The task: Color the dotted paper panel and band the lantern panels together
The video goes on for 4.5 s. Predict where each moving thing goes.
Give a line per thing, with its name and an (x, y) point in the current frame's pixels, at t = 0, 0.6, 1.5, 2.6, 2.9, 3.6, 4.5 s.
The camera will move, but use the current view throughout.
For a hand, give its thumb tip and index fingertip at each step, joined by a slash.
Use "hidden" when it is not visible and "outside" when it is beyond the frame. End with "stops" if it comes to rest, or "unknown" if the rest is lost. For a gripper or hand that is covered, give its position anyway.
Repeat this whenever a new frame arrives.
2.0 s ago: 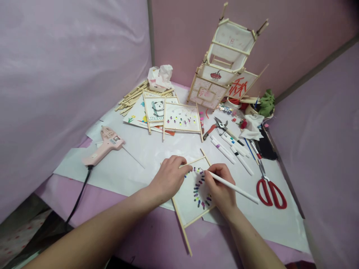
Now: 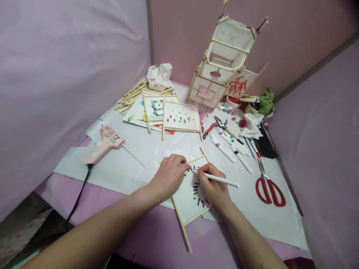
right hand: (201, 172)/(201, 176) (204, 172)/(203, 176) (199, 174)/(198, 179) (201, 175)/(201, 179) (198, 176)/(198, 180) (198, 176)/(198, 180) (197, 178)/(198, 183)

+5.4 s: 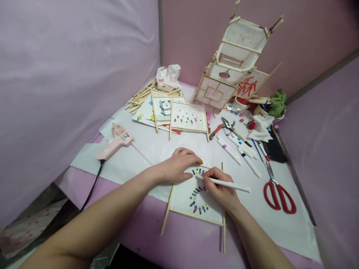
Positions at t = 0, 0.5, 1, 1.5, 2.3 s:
white marker pen: (224, 183) (222, 183) (224, 182) (242, 184) (249, 198)
left hand: (192, 175)/(203, 166) (192, 174)/(203, 166) (192, 174)/(203, 166) (192, 175)/(203, 166) (193, 165)/(192, 165)
right hand: (206, 177)/(206, 181) (205, 178)/(204, 182) (206, 177)/(207, 182) (222, 170)/(220, 168) (255, 197)/(243, 181)

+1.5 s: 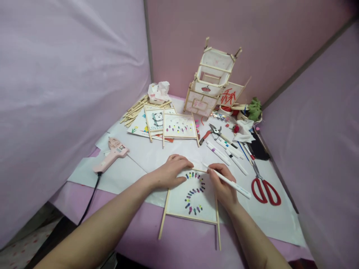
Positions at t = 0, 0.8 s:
white marker pen: (228, 181) (239, 195)
left hand: (185, 178)/(194, 169) (185, 169)/(185, 169)
right hand: (210, 170)/(209, 169) (243, 193)/(232, 180)

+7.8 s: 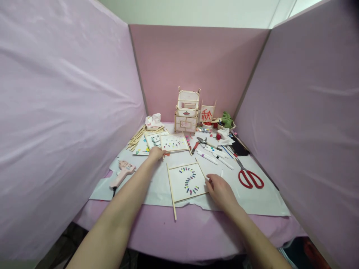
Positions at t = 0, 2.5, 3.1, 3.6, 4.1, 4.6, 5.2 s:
stick-framed panel with S-shaped dash pattern: (188, 182) (208, 150) stops
stick-framed panel with scattered colored dots: (174, 143) (208, 157) (219, 158) stops
stick-framed panda drawing panel: (156, 140) (169, 152) (198, 166) (196, 168) (197, 170) (183, 158) (179, 161)
stick-framed plain white panel: hidden hidden (163, 142) (159, 142) (153, 141) (160, 141) (165, 142)
right hand: (209, 182)/(207, 181) (218, 159)/(221, 150) (211, 162)/(210, 159) (208, 163)/(207, 160) (209, 165)/(208, 162) (200, 155)/(196, 154) (194, 157)/(190, 155)

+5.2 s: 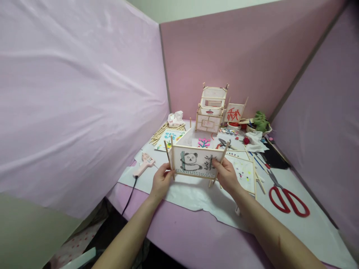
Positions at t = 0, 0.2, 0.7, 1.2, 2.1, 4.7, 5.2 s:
stick-framed panda drawing panel: (196, 162) (199, 159) (212, 167) (226, 173) (225, 176) (219, 172) (219, 172)
stick-framed plain white panel: (183, 140) (189, 140) (184, 159) (205, 163) hidden hidden hidden
white flask with loop-handled lid: hidden hidden hidden hidden hidden (148, 133) (183, 130)
left hand: (173, 170)/(174, 167) (174, 168)/(176, 166) (187, 175)/(187, 166) (206, 175)/(205, 164) (204, 179)/(200, 165) (142, 157)/(143, 147) (188, 133)/(182, 125)
right hand: (213, 160)/(209, 158) (215, 156)/(212, 151) (224, 159)/(222, 155) (242, 167)/(240, 162) (243, 171)/(245, 165) (145, 149)/(151, 128) (186, 145)/(194, 127)

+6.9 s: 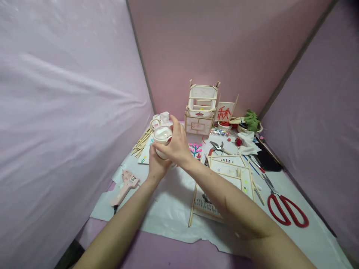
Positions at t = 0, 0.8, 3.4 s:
white flask with loop-handled lid: (163, 143) (170, 165) (171, 112)
left hand: (177, 154)/(163, 142) (168, 188)/(183, 160) (179, 113)/(168, 110)
right hand: (155, 144)/(169, 114) (184, 153)/(162, 118) unknown

